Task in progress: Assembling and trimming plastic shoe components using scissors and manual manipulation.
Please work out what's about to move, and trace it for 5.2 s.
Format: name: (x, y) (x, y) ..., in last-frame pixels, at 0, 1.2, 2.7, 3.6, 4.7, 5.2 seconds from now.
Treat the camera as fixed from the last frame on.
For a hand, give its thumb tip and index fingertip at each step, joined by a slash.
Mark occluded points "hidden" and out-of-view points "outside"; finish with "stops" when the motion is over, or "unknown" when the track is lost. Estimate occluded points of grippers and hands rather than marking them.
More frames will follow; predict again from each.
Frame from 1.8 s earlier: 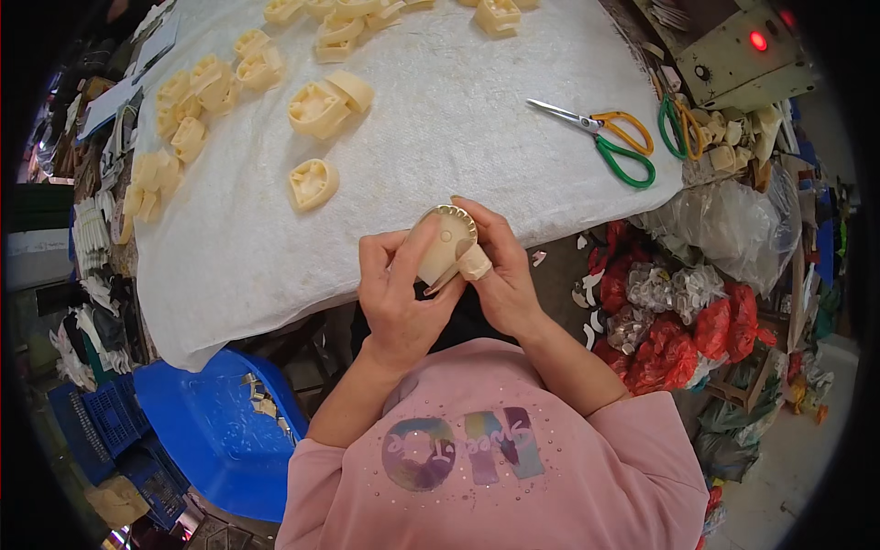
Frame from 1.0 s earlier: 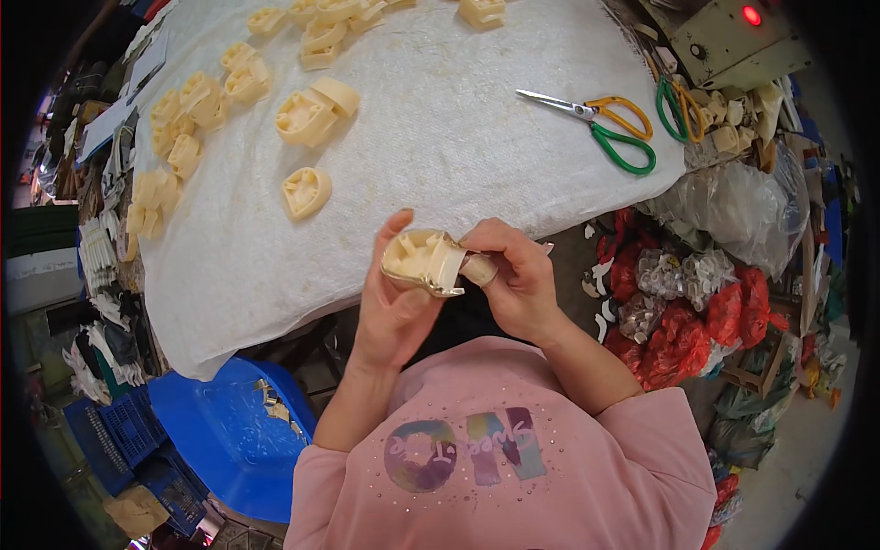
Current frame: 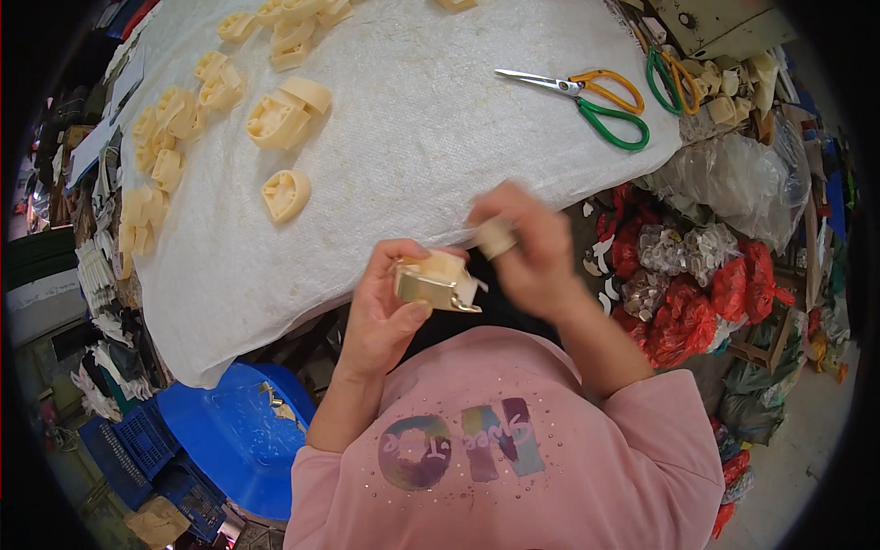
cream plastic shoe heel with gold wrap: (435, 282) (400, 254) (393, 260) (391, 227) (388, 223) (383, 227)
scissors with green and orange handles: (577, 91) (498, 297) (531, 271) (559, 180) (500, 135) (462, 144)
left hand: (437, 310)/(424, 243) (415, 272)/(390, 232) (391, 288)/(384, 231) (394, 256)/(377, 202) (388, 251)/(376, 195) (396, 254)/(377, 200)
right hand: (487, 229)/(473, 208) (487, 333)/(483, 288) (556, 280)/(536, 241) (575, 247)/(572, 171) (478, 164)/(456, 108) (434, 159)/(424, 113)

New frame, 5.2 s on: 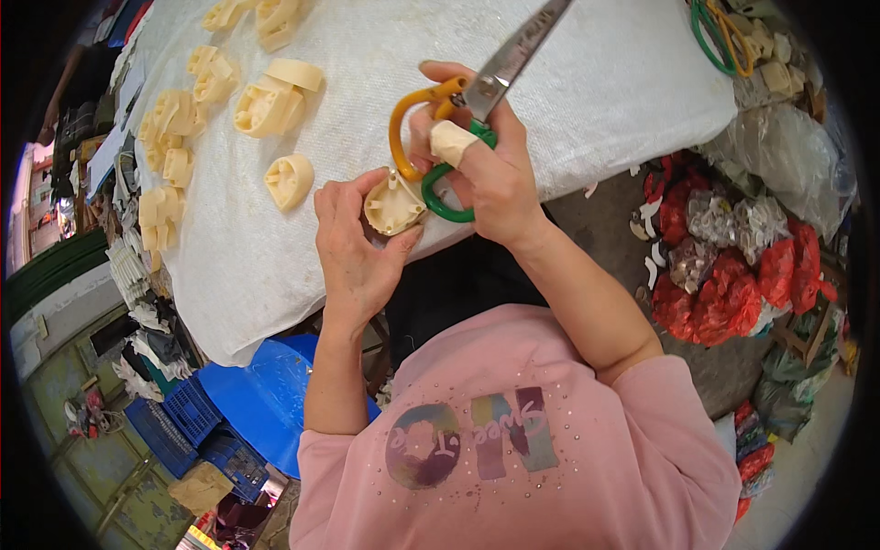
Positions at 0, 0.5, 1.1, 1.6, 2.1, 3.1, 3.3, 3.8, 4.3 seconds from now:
cream plastic shoe heel with gold wrap: (393, 205) (395, 199) (396, 203) (394, 198) (368, 275) (323, 369) hidden hidden hidden
scissors with green and orange handles: (469, 109) (498, 72) (473, 83) (460, 91) (639, 41) (617, 45) (613, 46) (633, 38) (633, 38)
left hand: (411, 232)/(383, 177) (404, 229)/(377, 178) (405, 230)/(378, 183) (401, 224)/(375, 175) (393, 300)/(340, 252) (331, 364)/(312, 373) (285, 361)/(266, 369) (412, 207)/(410, 157) (454, 182)/(445, 126)
right hand: (432, 131)/(418, 78) (469, 98)/(454, 36) (467, 95)/(454, 29) (432, 122)/(413, 69) (636, 58)/(624, 11) (608, 71)/(561, 29) (595, 72)/(561, 33) unknown

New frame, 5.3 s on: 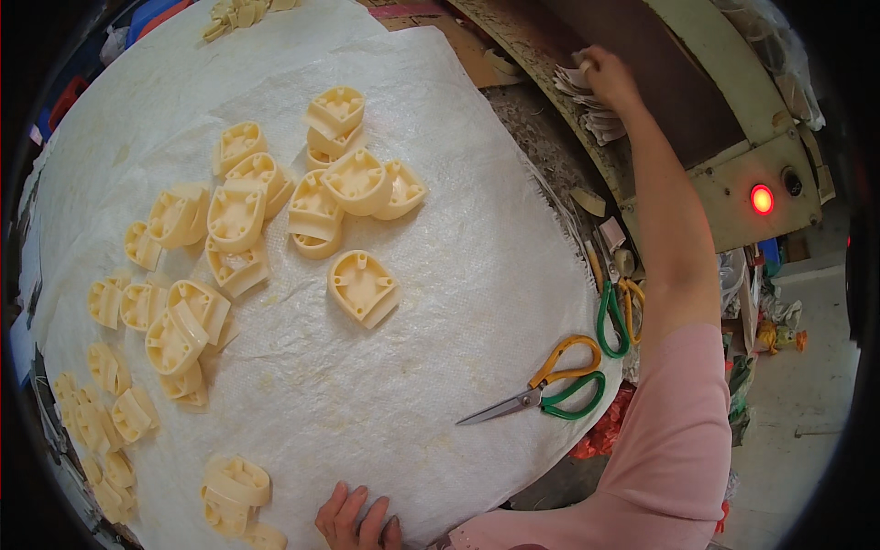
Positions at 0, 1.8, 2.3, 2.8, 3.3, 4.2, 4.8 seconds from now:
stack of white curved strips: (577, 76) outside outside outside outside outside outside
left hand: (389, 516)/(384, 501) outside/(362, 515) outside/(303, 539) outside outside outside outside
right hand: (585, 63)/(580, 48) (473, 511)/(425, 524) (367, 535)/(338, 538) (361, 536)/(340, 541) (379, 546)/(360, 546) outside/(350, 547) (358, 547)/outside

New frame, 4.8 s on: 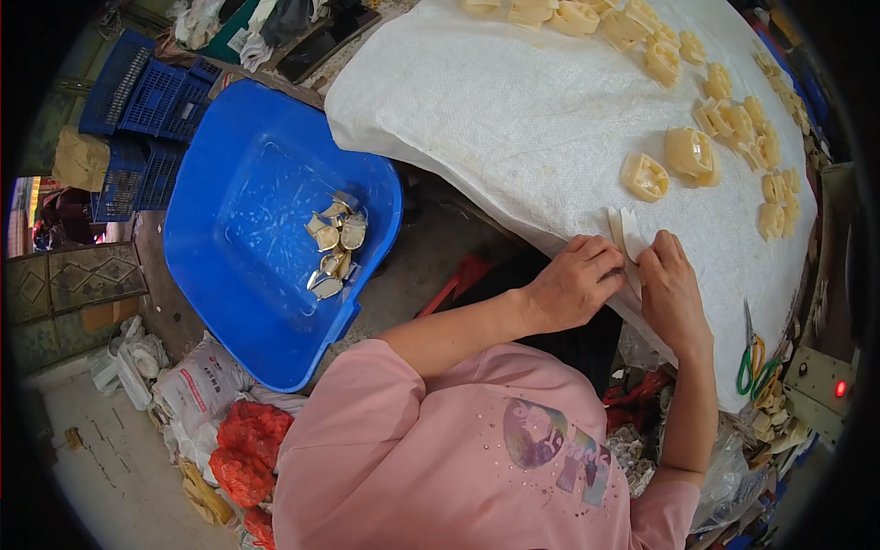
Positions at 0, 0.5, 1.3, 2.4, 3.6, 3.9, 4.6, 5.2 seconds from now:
single white-backed gold strip: hidden hidden hidden (610, 226) (663, 269) (668, 275) stops
cream plastic shoe heel: (645, 177) (645, 177) (645, 177) (634, 180) (723, 337) (697, 327) (690, 318) (690, 313)
left hand: (609, 289)/(617, 281) (607, 289)/(615, 283) (602, 284)/(627, 273) (601, 205)/(621, 206) (661, 257)/(678, 258) (670, 270)/(688, 269) (666, 270)/(683, 267) (648, 261)/(657, 253)
right hand: (646, 276)/(647, 270) (642, 277)/(645, 269) (646, 264)/(644, 260) (642, 206)/(634, 169) (702, 340)/(743, 337) (684, 324)/(720, 327) (676, 323)/(711, 318) (672, 328)/(705, 316)

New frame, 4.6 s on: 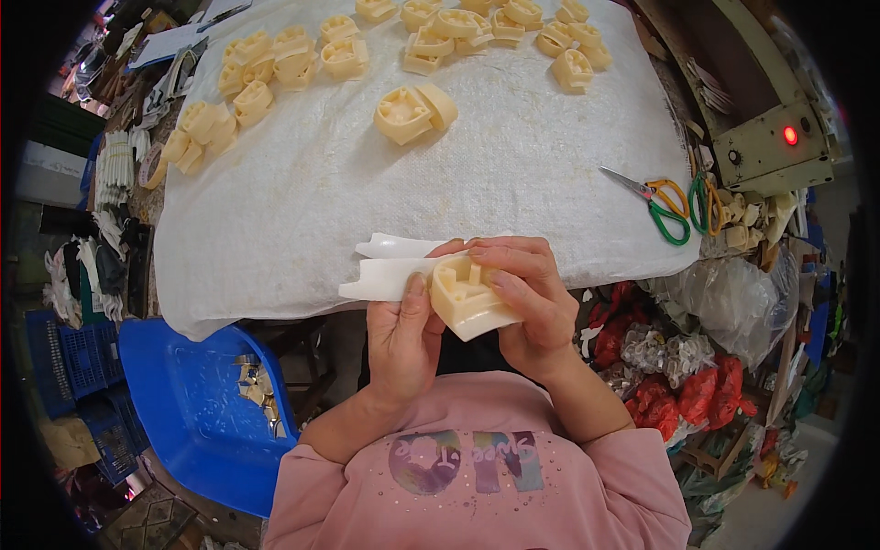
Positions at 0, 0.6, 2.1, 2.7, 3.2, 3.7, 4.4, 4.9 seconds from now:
single white-backed gold strip: (421, 278) (434, 264) (455, 311) (458, 302) (461, 291) (460, 297) (469, 298) (470, 318)
cream plastic shoe heel: (472, 294) (477, 284) (470, 309) (473, 298) (468, 303) (465, 306) (481, 316) (482, 332)
left hand: (410, 275)/(447, 242) (399, 276)/(420, 249) (453, 303)/(491, 291) (454, 281)/(465, 260) (450, 303)/(450, 295) (451, 303)/(455, 303) (467, 322)/(463, 300) (485, 317)/(464, 320)
right hand: (487, 294)/(487, 280) (489, 300)/(492, 276) (491, 326)/(478, 315) (485, 318)/(479, 302) (488, 318)/(481, 300) (494, 322)/(484, 307) (493, 328)/(486, 299) (506, 333)/(485, 322)

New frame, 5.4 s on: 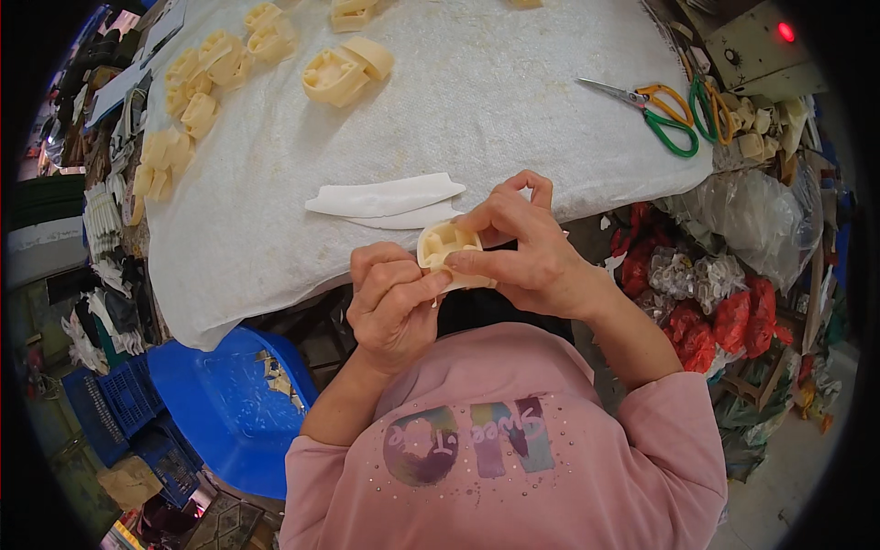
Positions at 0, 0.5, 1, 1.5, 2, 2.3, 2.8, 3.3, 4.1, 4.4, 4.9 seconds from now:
single white-backed gold strip: (445, 223) (481, 245) (490, 250) (483, 250) (483, 265) (480, 268) (500, 311) (471, 257) (471, 241) stops
cream plastic shoe heel: (452, 254) (455, 278) (475, 272) (471, 275) (466, 279) (459, 268) (474, 293) (450, 268) (448, 256) stops
left hand: (453, 277)/(442, 275) (450, 302)/(446, 304) (468, 299)/(466, 310) (469, 298)/(478, 283) (465, 305)/(480, 289) (452, 285)/(448, 279) (473, 308)/(464, 310) (455, 290)/(431, 284) (455, 272)/(433, 273) (459, 278)/(441, 280) (458, 273)/(444, 275)
right hand: (474, 276)/(453, 270) (517, 235)/(502, 214) (528, 250)/(502, 255) (511, 250)/(485, 257) (503, 261)/(485, 270) (516, 235)/(482, 226) (485, 298)/(454, 245) (507, 252)/(496, 185) (488, 259)/(475, 238) (494, 251)/(491, 237) (489, 261)/(485, 242)

